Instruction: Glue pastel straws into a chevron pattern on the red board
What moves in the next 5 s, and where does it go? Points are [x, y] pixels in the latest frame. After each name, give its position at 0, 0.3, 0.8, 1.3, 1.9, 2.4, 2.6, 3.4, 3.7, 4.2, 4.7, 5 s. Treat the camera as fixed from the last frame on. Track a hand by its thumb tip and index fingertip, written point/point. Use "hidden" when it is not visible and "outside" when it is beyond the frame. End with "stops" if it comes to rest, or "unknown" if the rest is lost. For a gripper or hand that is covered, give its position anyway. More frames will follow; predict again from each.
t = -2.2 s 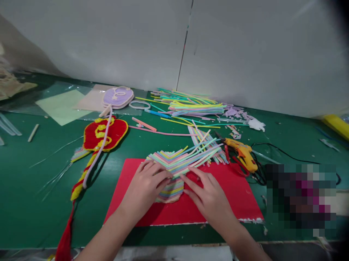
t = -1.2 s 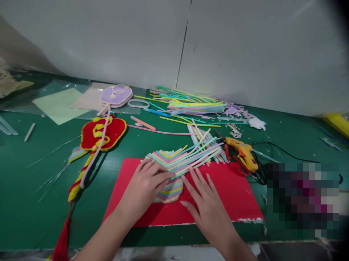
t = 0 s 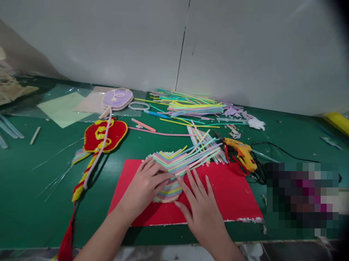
left hand: [167, 179]/[173, 177] [166, 178]/[173, 177] [166, 178]/[174, 176] [166, 177]/[173, 177] [167, 180]/[175, 177] [165, 179]/[171, 177] [164, 179]/[171, 177] [167, 180]/[174, 178] [167, 180]/[173, 178] [174, 184]/[180, 175] [175, 188]/[181, 178] [175, 192]/[181, 180]
right hand: [178, 201]/[177, 177] [178, 202]/[178, 177] [180, 199]/[179, 175] [182, 198]/[178, 177] [180, 197]/[183, 173] [180, 198]/[183, 173] [181, 197]/[185, 172] [179, 199]/[178, 177] [179, 199]/[181, 174] [181, 197]/[188, 171] [180, 197]/[186, 172] [180, 197]/[184, 172]

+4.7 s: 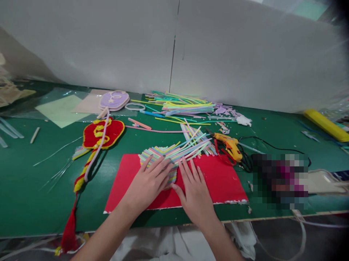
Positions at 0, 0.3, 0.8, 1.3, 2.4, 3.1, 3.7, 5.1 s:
left hand: [169, 177]/[175, 168] [169, 180]/[174, 170] [167, 180]/[173, 170] [167, 179]/[173, 169] [149, 171]/[155, 167] [156, 171]/[160, 172] [155, 170]/[159, 172] [161, 190]/[165, 173]
right hand: [174, 185]/[178, 163] [174, 185]/[177, 163] [172, 182]/[173, 164] [173, 182]/[176, 162] [164, 187]/[160, 168] [171, 177]/[161, 169] [170, 177]/[160, 169] [171, 185]/[169, 164]

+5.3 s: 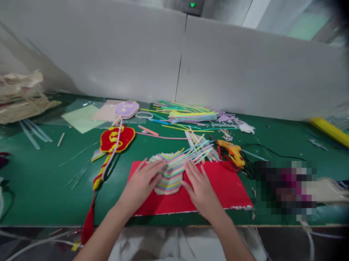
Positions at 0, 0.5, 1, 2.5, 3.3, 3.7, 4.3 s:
pastel striped chevron piece: [170, 171] [168, 172] [176, 147] [172, 169] [173, 171] [175, 168] [176, 169]
yellow hot glue gun: [232, 152] [232, 152] [232, 152] [230, 147] [237, 145] [235, 146] [210, 152]
left hand: [160, 173]/[167, 163] [168, 160]/[171, 155] [168, 143]/[164, 142] [162, 170]/[157, 165] [161, 167]/[158, 169] [181, 193]/[179, 184] [177, 176]/[178, 176]
right hand: [182, 183]/[182, 163] [186, 178]/[192, 157] [197, 163]/[191, 158] [231, 155]/[237, 154] [231, 153]/[242, 151] [231, 152]/[240, 151] [210, 163]/[217, 154]

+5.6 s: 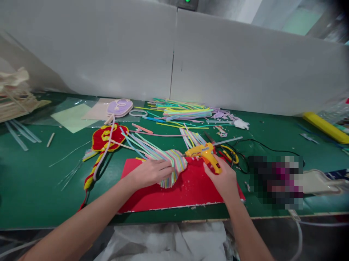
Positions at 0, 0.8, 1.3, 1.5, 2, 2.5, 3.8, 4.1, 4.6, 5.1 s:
yellow hot glue gun: [204, 152] [197, 161] [198, 162] [198, 162] [200, 165] [200, 167] [208, 167] [226, 151] [220, 154] [220, 154]
left hand: [169, 173]/[171, 172] [169, 168]/[171, 170] [170, 169]/[171, 171] [170, 169]/[171, 171] [170, 170]/[171, 172] [169, 171]/[171, 172] [169, 169]/[174, 173] [169, 165]/[175, 162] stops
right hand: [206, 165]/[211, 154] [204, 173]/[205, 161] [204, 174]/[205, 162] [204, 174]/[205, 163] [207, 177]/[207, 165] [207, 180]/[207, 167] [213, 180]/[216, 168] [222, 160]/[230, 156] [175, 189]/[173, 184] [174, 187]/[171, 185]

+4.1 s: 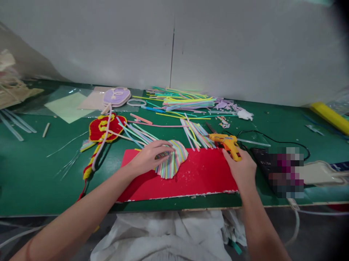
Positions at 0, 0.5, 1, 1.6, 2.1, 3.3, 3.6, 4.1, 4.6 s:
left hand: [168, 155]/[174, 153] [169, 156]/[175, 152] [169, 157]/[175, 152] [170, 157]/[176, 154] [170, 158]/[175, 155] [165, 173]/[174, 165] stops
right hand: [223, 151]/[231, 147] [175, 180]/[172, 175] [173, 177]/[170, 176] [178, 180]/[170, 177] [177, 184]/[169, 180] [177, 187]/[170, 179] [177, 187]/[170, 182] stops

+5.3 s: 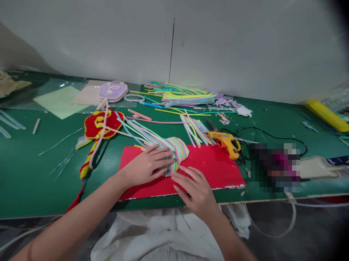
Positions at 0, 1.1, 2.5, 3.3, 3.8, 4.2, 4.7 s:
pastel striped chevron piece: [170, 154] [170, 154] [170, 154] [161, 155] [154, 149] [176, 140] [169, 150]
yellow hot glue gun: [226, 141] [226, 141] [224, 139] [225, 126] stops
left hand: [166, 169]/[175, 163] [166, 170]/[175, 163] [144, 139]/[148, 129] [130, 135]/[136, 136] [122, 132]/[125, 130] [137, 123]/[147, 125] [157, 144]/[154, 134]
right hand: [177, 187]/[170, 178] [177, 185]/[172, 175] [230, 149]/[232, 150] [158, 144]/[161, 137] [162, 137]/[163, 137] [190, 123]/[189, 118] [187, 142]/[190, 141]

